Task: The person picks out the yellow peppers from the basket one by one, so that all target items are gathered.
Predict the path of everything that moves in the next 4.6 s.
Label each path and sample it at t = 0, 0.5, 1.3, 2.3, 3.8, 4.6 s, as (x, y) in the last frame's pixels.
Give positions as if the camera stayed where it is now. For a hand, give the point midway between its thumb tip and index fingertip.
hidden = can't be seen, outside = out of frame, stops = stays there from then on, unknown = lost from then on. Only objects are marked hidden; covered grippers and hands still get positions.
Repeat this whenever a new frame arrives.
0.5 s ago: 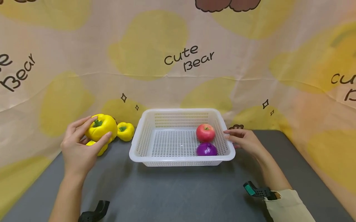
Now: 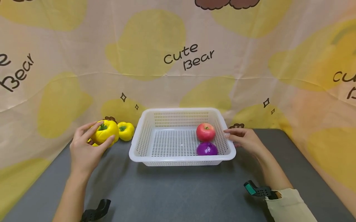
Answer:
yellow bell pepper: (106, 133) (108, 138) (115, 143) (116, 145) stops
left hand: (105, 130) (109, 134) (114, 139) (115, 143) (116, 147) (116, 147)

